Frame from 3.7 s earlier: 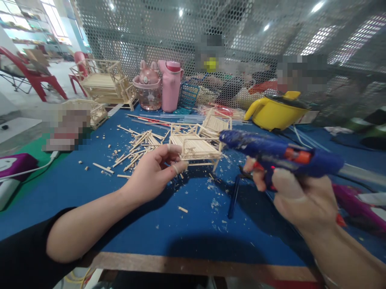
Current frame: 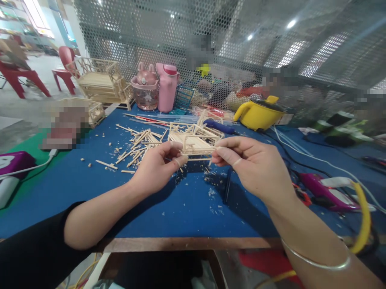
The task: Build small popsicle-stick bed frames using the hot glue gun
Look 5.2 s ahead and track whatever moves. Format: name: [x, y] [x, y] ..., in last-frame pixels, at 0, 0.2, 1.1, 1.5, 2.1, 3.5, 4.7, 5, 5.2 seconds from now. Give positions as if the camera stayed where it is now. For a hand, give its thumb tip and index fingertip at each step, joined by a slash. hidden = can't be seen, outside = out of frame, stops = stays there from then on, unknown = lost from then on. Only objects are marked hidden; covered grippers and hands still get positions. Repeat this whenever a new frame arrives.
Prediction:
small wooden stick bed frame: [193, 143] [193, 140] [194, 142] [194, 144] [192, 143] [194, 142] [189, 152] stops
short wooden stick piece: [214, 150] [199, 168] [190, 186] stops
left hand: [188, 158]/[185, 152] [186, 155]/[183, 148] [185, 153]/[182, 145] [188, 159]/[185, 152] [189, 160]/[186, 154] [186, 158]/[185, 152] [174, 167]/[180, 138] [174, 168]/[179, 154] [174, 169]/[180, 159]
right hand: [216, 147]/[214, 149] [201, 168]/[200, 171] [185, 171]/[184, 176] [198, 181]/[197, 185] [202, 150]/[199, 151] [219, 135]/[214, 132] [201, 171]/[187, 168] [199, 171]/[190, 169] [198, 170]/[188, 167]

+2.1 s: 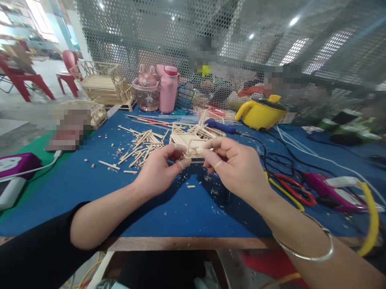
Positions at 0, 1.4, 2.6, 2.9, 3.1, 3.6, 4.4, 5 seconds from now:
small wooden stick bed frame: [193, 143] [196, 142] [189, 150] stops
left hand: [190, 160]/[187, 155] [187, 158]/[186, 153] [175, 167]/[181, 139] [175, 168]/[180, 155] [175, 170]/[182, 159] [179, 168]/[183, 158] stops
right hand: [202, 150]/[200, 151] [219, 135]/[214, 132] [202, 171]/[188, 168] [200, 171]/[191, 169] [199, 170]/[189, 167] [196, 168]/[187, 164] stops

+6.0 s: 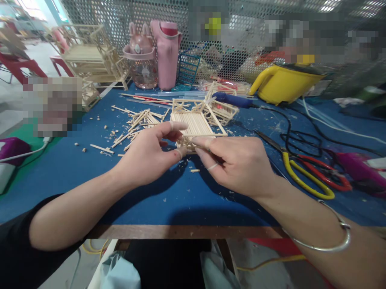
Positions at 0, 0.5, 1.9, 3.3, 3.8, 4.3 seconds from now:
left hand: [187, 150]/[189, 128] [169, 146]/[179, 118] [107, 91]/[117, 113] [144, 155]/[144, 156] [137, 91]/[126, 124] [135, 84]/[145, 125]
right hand: [201, 149]/[189, 142] [219, 141]/[206, 133] [262, 98]/[243, 108] [241, 112]/[243, 96] [258, 97]/[244, 98] [146, 120]/[142, 116]

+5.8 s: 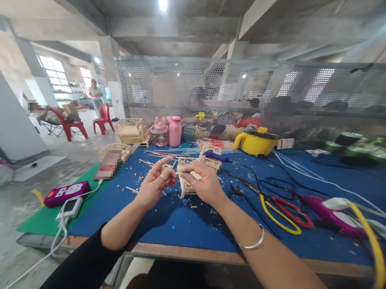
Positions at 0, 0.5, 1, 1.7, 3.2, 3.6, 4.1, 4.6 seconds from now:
blue hot glue gun: [216, 157] [216, 157] [216, 157] [217, 145] [217, 177] [216, 177] [217, 178] [220, 177]
left hand: [171, 169]/[172, 158] [172, 171]/[168, 160] [172, 168]/[167, 160] [173, 192]/[182, 188] stops
right hand: [180, 173]/[178, 174] [197, 166]/[193, 175] [222, 149]/[224, 134] [215, 150]/[217, 152] [221, 186]/[214, 178] [222, 186]/[214, 178] [222, 188]/[215, 180] [224, 187]/[218, 180]

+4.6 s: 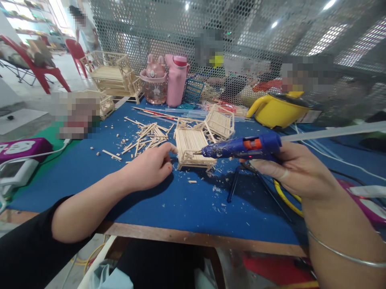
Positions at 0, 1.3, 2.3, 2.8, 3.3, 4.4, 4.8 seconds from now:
blue hot glue gun: [249, 148] [227, 121] stops
left hand: [168, 164]/[177, 156] [181, 142]/[172, 126] [194, 160]/[190, 165] [190, 161]/[195, 158] [180, 156]/[191, 146] [177, 143]/[177, 118] [181, 164]/[189, 128]
right hand: [248, 162]/[239, 151] [228, 117]/[222, 119] [201, 156]/[199, 160] [196, 162]/[199, 159] [205, 156]/[204, 161] [202, 154]/[198, 156] [200, 156]/[196, 157]

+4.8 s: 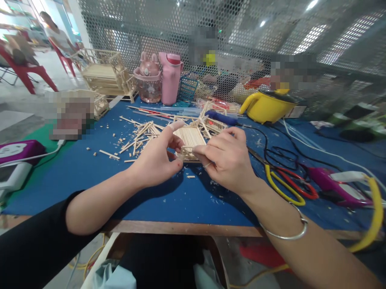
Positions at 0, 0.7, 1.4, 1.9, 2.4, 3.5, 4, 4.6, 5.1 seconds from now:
left hand: [180, 160]/[186, 125] [183, 159]/[187, 124] [185, 159]/[188, 126] [185, 159]/[187, 126] [183, 160]/[188, 126] [186, 159]/[188, 126] [186, 159]/[188, 127] [187, 156]/[188, 120] [187, 154]/[186, 123]
right hand: [197, 151]/[194, 152] [198, 150]/[196, 152] [206, 164]/[202, 160] [195, 155]/[192, 154] [197, 154]/[192, 152] [199, 153]/[199, 157] [201, 154]/[200, 156] [200, 153]/[199, 155] [203, 149]/[197, 144]

